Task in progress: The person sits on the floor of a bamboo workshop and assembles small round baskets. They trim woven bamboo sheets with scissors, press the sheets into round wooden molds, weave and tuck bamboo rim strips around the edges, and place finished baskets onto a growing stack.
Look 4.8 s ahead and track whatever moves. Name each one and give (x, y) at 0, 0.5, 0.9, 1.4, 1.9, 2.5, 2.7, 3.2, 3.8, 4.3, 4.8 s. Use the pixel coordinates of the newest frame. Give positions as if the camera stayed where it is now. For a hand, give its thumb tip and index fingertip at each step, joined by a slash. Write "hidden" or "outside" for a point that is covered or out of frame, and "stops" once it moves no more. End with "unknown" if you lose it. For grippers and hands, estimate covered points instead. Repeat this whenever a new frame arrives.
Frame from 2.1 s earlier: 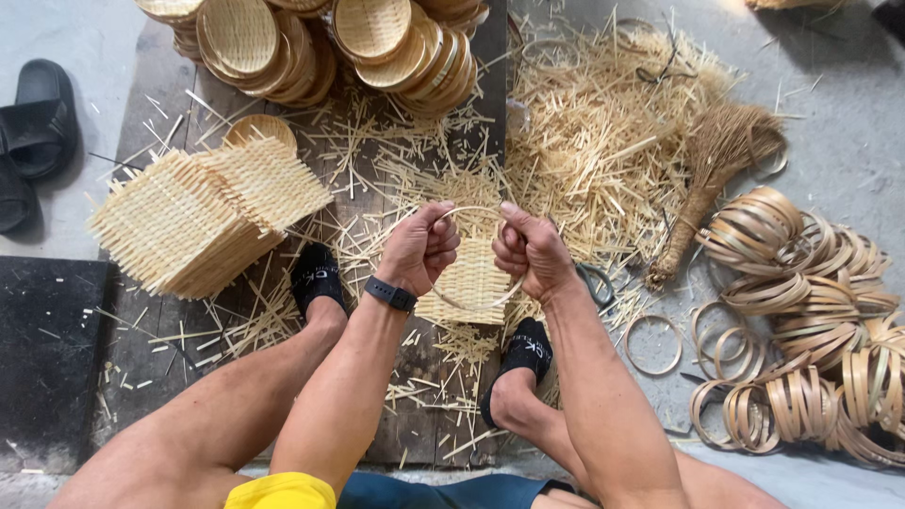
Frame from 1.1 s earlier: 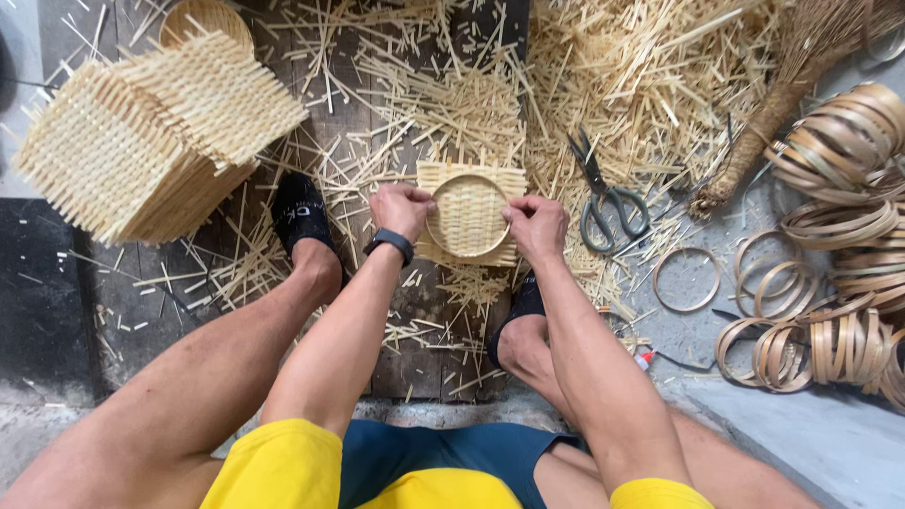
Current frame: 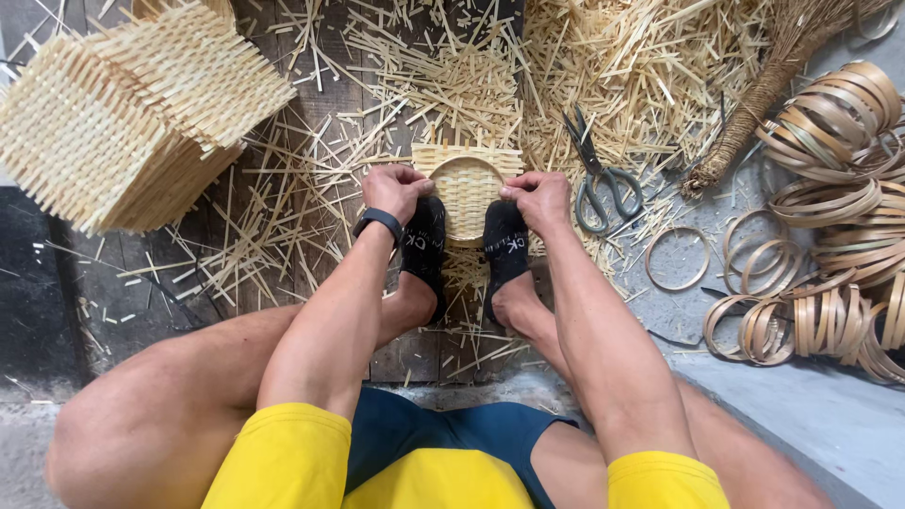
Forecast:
left hand: (432, 181)/(424, 177) (482, 164)/(486, 149) (479, 153)/(477, 152) (476, 151)/(471, 153) (457, 150)/(425, 131) (426, 174)/(418, 176) (428, 177)/(422, 179) (424, 175)/(424, 172) (422, 174)/(423, 177) (421, 164)/(410, 158) (432, 154)/(428, 165)
right hand: (500, 187)/(504, 177) (458, 221)/(455, 243) (458, 234)/(455, 239) (492, 164)/(499, 178) (458, 135)/(458, 158) (436, 159)/(457, 166) (440, 162)/(457, 169) (439, 169)/(452, 166) (435, 173)/(449, 167) (443, 128)/(453, 151) (439, 150)/(450, 162)

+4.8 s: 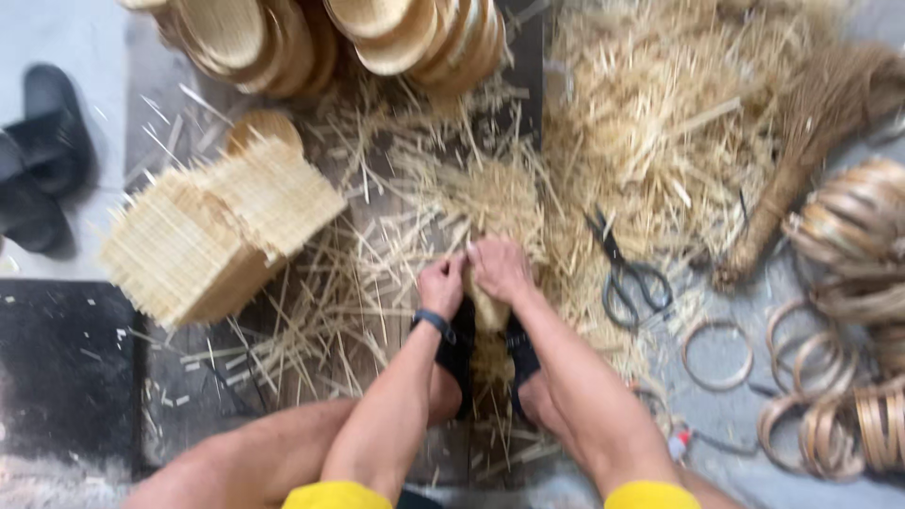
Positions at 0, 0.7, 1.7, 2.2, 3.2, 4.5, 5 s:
woven bamboo sheet: (485, 297) (488, 281) (507, 240) (512, 243) (520, 251) (507, 257) (500, 258)
large scissors: (624, 271) (624, 271) (616, 274) (597, 316) (579, 293) (563, 287) (558, 283)
left hand: (462, 247)/(459, 257) (475, 257)/(468, 248) (501, 309)/(498, 264) (503, 316)/(511, 283) (506, 314)/(514, 273) (514, 313)/(514, 275) (503, 312)/(518, 285)
right hand: (468, 244)/(479, 253) (518, 228)/(521, 235) (612, 313)/(630, 292) (561, 330)/(570, 345) (587, 306)/(606, 299) (576, 304)/(593, 291) (568, 298)/(588, 284)

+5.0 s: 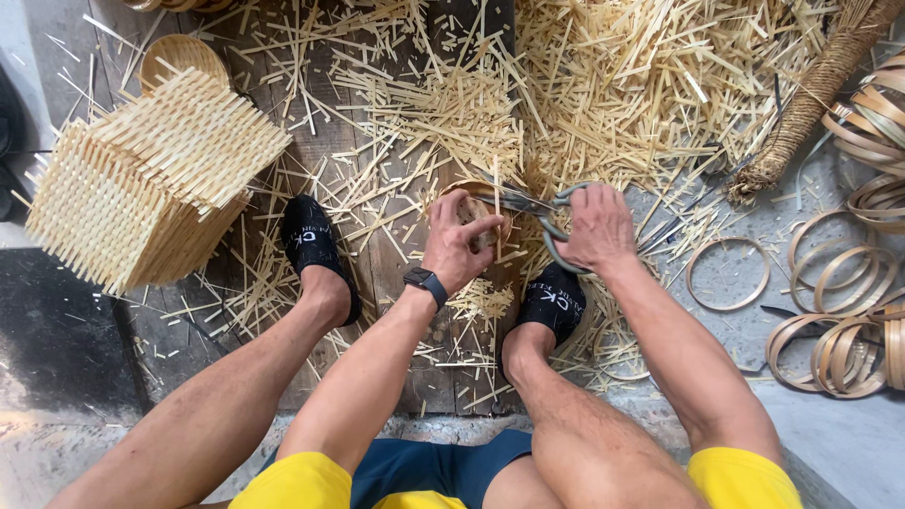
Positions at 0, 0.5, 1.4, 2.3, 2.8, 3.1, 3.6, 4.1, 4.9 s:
bamboo rim ring: hidden hidden hidden hidden (488, 227) (491, 220) (497, 241) (493, 248) (491, 257)
woven bamboo sheet: (478, 188) (471, 183) (461, 184) (478, 211) (488, 227) (491, 220) (497, 241) (491, 262) (491, 264)
large scissors: (544, 212) (539, 206) (538, 205) (599, 186) stops
left hand: (485, 249)/(499, 219) (489, 247)/(477, 194) (470, 245)/(486, 204) (447, 189)/(431, 178) (473, 235)/(484, 210) (466, 228)/(481, 209) (495, 253)/(488, 235) (483, 202)/(481, 232) (484, 206)/(479, 231)
right hand: (561, 227)/(583, 210) (560, 220)/(580, 208) (561, 217)/(581, 202) (588, 209)/(624, 194) (516, 235)/(506, 218) (517, 219)/(506, 206) (524, 221)/(523, 207) (498, 196)/(506, 221) (503, 197)/(505, 222)

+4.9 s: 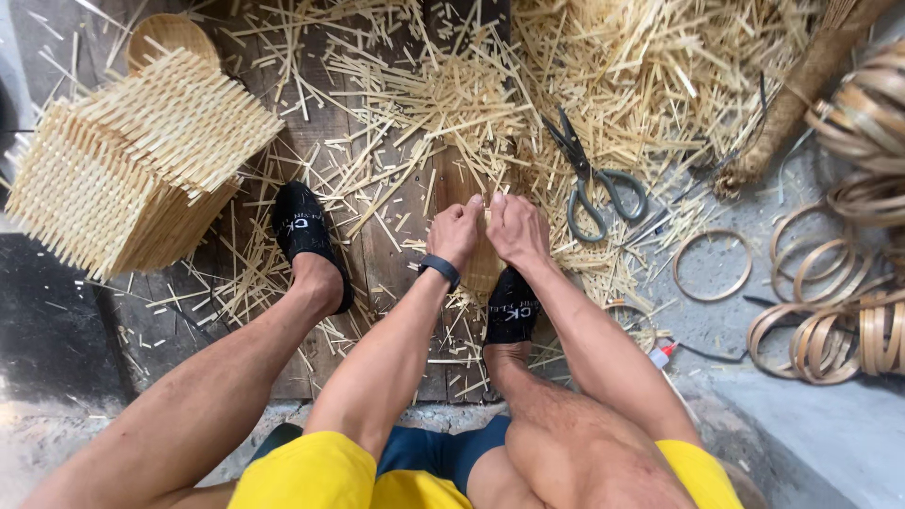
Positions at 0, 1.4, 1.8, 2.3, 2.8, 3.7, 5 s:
bamboo rim ring: (484, 247) (480, 239) (480, 241) (464, 232) (460, 232) (462, 230) (440, 225)
woven bamboo sheet: (484, 254) (480, 239) (480, 241) (464, 232) (460, 223) (461, 219) (440, 225)
round wooden mold: hidden hidden hidden (477, 217) (469, 237) (465, 239) (523, 252)
left hand: (476, 197)/(471, 222) (475, 234)/(465, 212) (482, 235)/(461, 219) (431, 187)/(453, 194) (439, 198)/(460, 199) (437, 192)/(445, 200) (405, 210)/(405, 206)
right hand: (496, 188)/(498, 213) (481, 257)/(494, 221) (479, 255)/(499, 215) (468, 252)/(484, 233) (457, 256)/(482, 260) (448, 257)/(478, 241) (542, 256)/(524, 244)

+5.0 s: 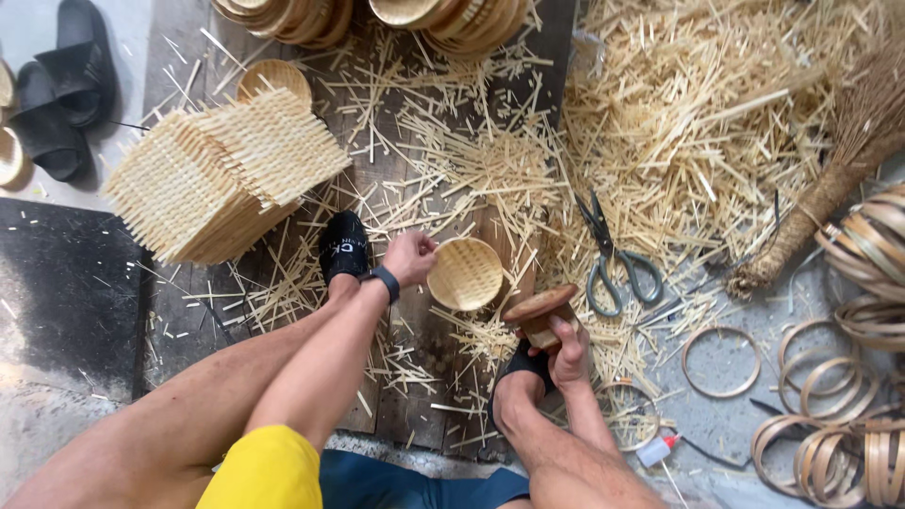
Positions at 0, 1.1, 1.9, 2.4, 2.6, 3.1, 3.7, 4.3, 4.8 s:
round wooden mold: (540, 312) (490, 262) (486, 264) hidden hidden hidden hidden hidden hidden
woven bamboo sheet: hidden hidden (389, 136) (483, 266) (486, 264) (485, 271) stops
bamboo rim ring: (720, 362) (720, 362) (720, 362) (720, 362) (720, 362) (720, 362) (569, 261) (537, 348) (536, 272)
left hand: (436, 255)/(436, 251) (440, 222)/(430, 197) (404, 184)/(414, 180) (452, 266)/(426, 242) (454, 256)/(442, 247) (436, 253)/(407, 224) (540, 244)/(552, 249) (527, 215)/(520, 292) (484, 202)/(507, 236)
right hand: (558, 320)/(541, 306) (511, 273)/(506, 277) (550, 281)/(531, 281) (517, 275)/(525, 272) (522, 271)/(529, 269) (654, 306)/(676, 309) (552, 326)/(562, 314) (526, 303)/(529, 292) (585, 245)/(576, 233)

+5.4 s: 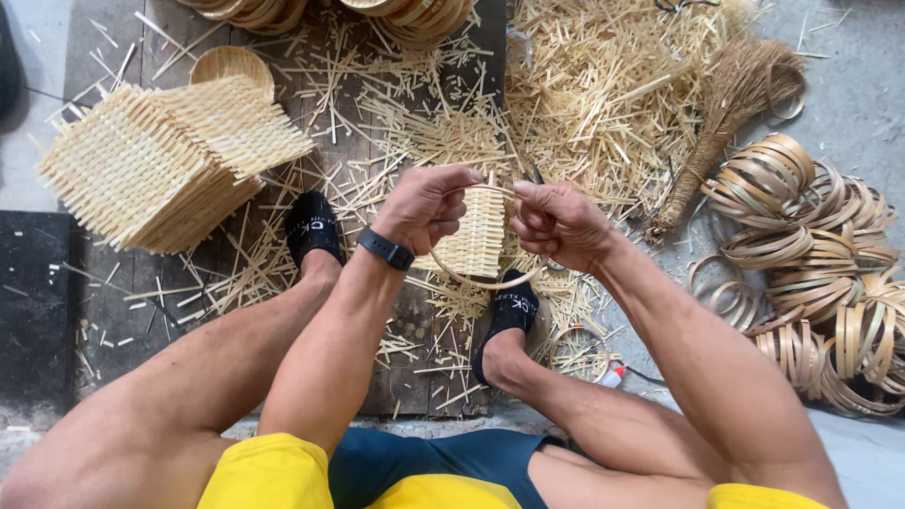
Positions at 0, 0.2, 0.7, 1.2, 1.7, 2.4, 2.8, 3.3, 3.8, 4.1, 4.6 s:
woven bamboo sheet: (472, 233) (472, 233) (472, 233) (472, 233) (472, 233) (465, 220) (467, 216) (462, 218) (464, 217) (463, 214) (453, 222)
bamboo rim ring: (488, 236) (479, 223) (451, 236) (447, 233) (451, 238) (453, 245) (456, 248) (454, 257) (451, 248) (450, 245) (446, 252)
left hand: (476, 172)/(457, 186) (453, 159)/(440, 179) (417, 221)/(414, 217) (418, 221)/(413, 213) (421, 227)/(413, 217) (473, 205)/(471, 197) (469, 200)/(466, 196) (464, 200)/(459, 202) (464, 191)/(453, 193) (461, 189)/(438, 178) (419, 208)/(417, 217)
right hand: (524, 184)/(547, 221) (533, 178)/(517, 211) (486, 232)/(488, 226) (483, 226)/(486, 221) (483, 227)/(488, 222) (450, 262)/(448, 285) (443, 272)/(440, 292) (477, 214)/(477, 218) (472, 204)/(478, 220) (459, 185)/(459, 195) (427, 196)/(444, 203)

